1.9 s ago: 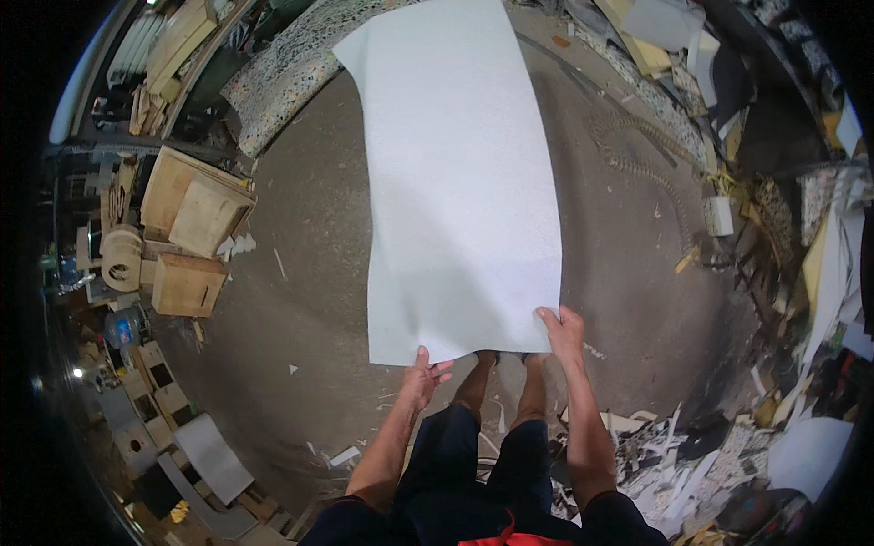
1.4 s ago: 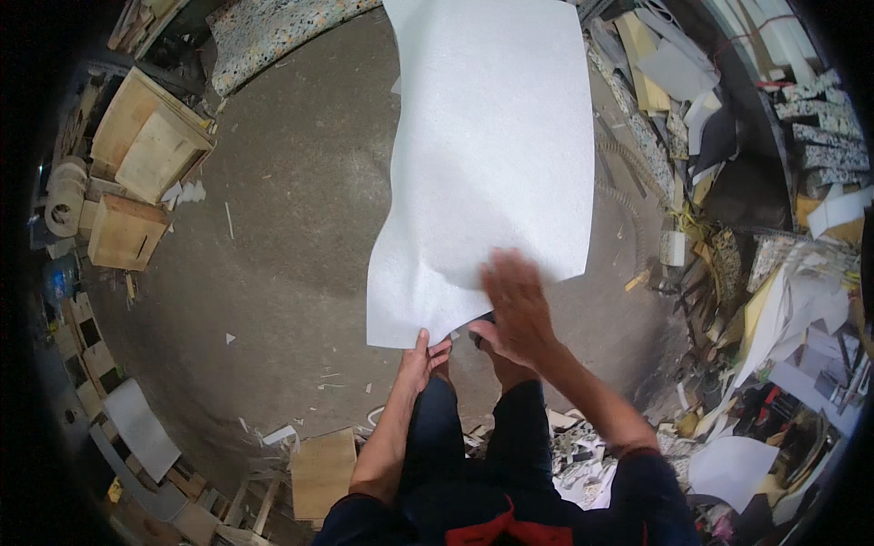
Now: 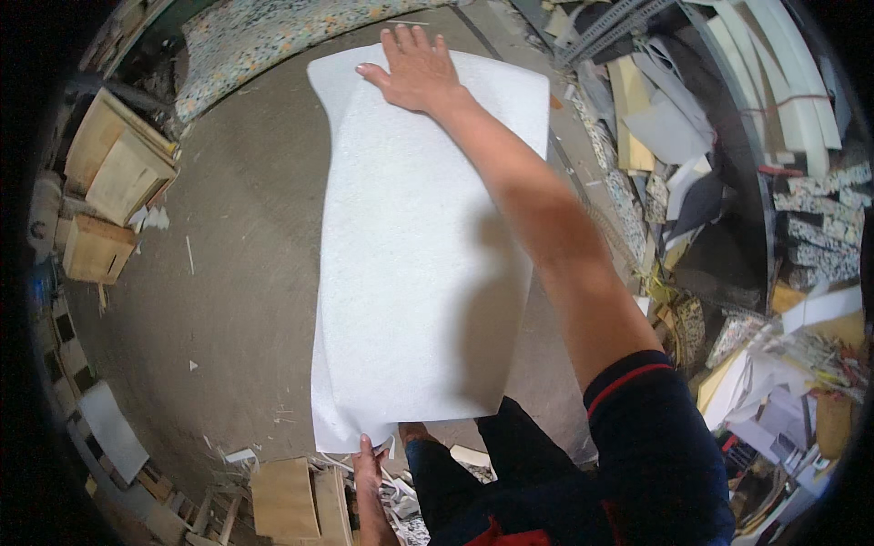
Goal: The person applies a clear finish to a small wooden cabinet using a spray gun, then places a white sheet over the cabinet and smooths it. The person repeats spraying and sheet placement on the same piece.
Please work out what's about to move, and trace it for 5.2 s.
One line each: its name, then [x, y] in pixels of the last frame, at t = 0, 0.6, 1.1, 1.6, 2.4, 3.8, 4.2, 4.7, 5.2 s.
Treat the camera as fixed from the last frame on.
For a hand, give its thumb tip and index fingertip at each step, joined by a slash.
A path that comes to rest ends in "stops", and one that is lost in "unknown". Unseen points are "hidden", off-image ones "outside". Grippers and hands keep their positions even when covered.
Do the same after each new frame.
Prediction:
white foam sheet: [421, 232] [421, 256] [415, 316] [380, 307] [372, 270] [384, 296] [394, 288] [391, 244] [400, 208]
left hand: [364, 434]/[363, 431] [359, 426]/[361, 418] [349, 427]/[360, 414] [333, 406]/[339, 394] [343, 367]/[351, 354] [467, 403]/[469, 388] [306, 394]/[273, 365] [310, 362]/[304, 344] [292, 351]/[291, 317]
right hand: [363, 69]/[388, 31] [479, 142]/[524, 104] [472, 423]/[506, 393] [440, 422]/[444, 418] [452, 358]/[452, 353] [451, 361]/[451, 357] [463, 400]/[468, 392] [370, 435]/[414, 410] [381, 398]/[400, 378]

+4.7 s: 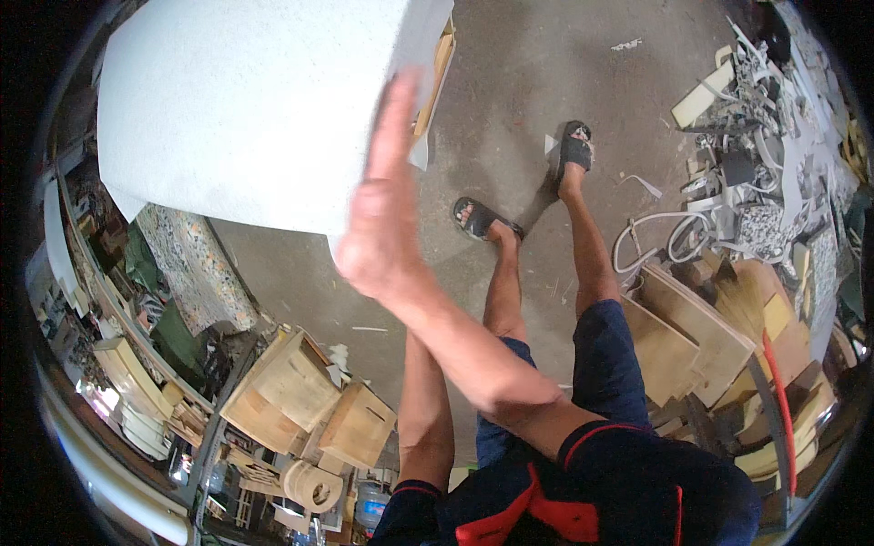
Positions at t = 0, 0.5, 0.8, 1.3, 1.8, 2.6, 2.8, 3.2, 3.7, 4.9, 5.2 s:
white foam sheet: [259, 109] [264, 99] [230, 98] stops
long knife with wooden handle: hidden hidden hidden hidden hidden hidden hidden hidden hidden outside [593, 33]
left hand: [416, 237]/[396, 236] [401, 256]/[366, 242] [229, 291]/[251, 301] [325, 46]/outside [331, 57]/[297, 8] [339, 67]/[303, 26] [346, 77]/[311, 30] [340, 43]/[262, 39] [298, 154]/[260, 148] outside [480, 181]/[446, 217]
right hand: [367, 194]/[417, 82] [400, 145]/[426, 106] [409, 90]/[418, 82] outside outside outside/[426, 1] outside outside outside outside [661, 8]/outside

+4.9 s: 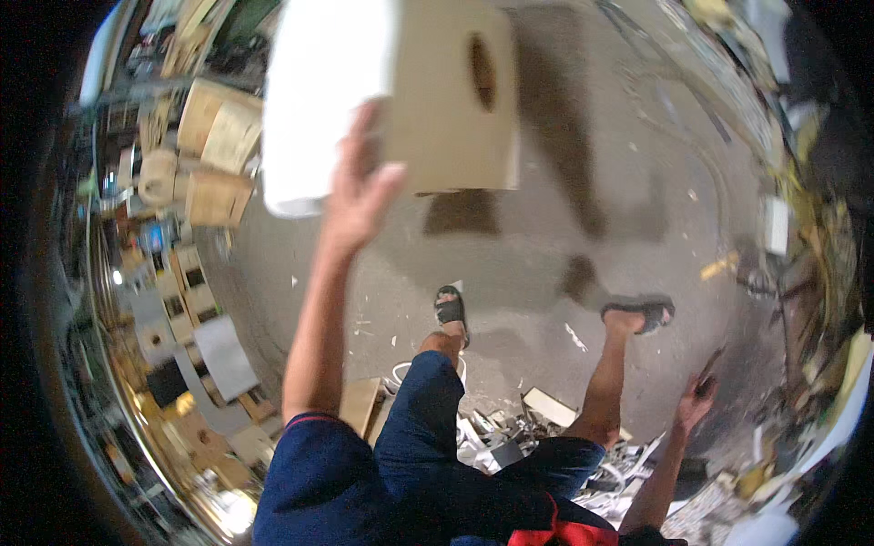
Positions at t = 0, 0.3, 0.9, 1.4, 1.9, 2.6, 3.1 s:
white foam sheet: [328, 89] [328, 89] [361, 106] [367, 101] [365, 86] [372, 84] [371, 90]
long knife with wooden handle: [712, 363] [500, 302] [367, 187] [362, 168] [346, 161] [342, 163] [331, 170]
left hand: [395, 175]/[362, 111] [318, 249]/[305, 236] [292, 201]/[293, 184] [292, 195]/[297, 187] [289, 185]/[294, 178] stops
right hand: [693, 378]/[702, 373] [540, 359]/[541, 341] [441, 213]/[397, 200] [422, 211]/[384, 201] [400, 207]/[372, 193] [396, 204]/[360, 198] [387, 200]/[351, 193]

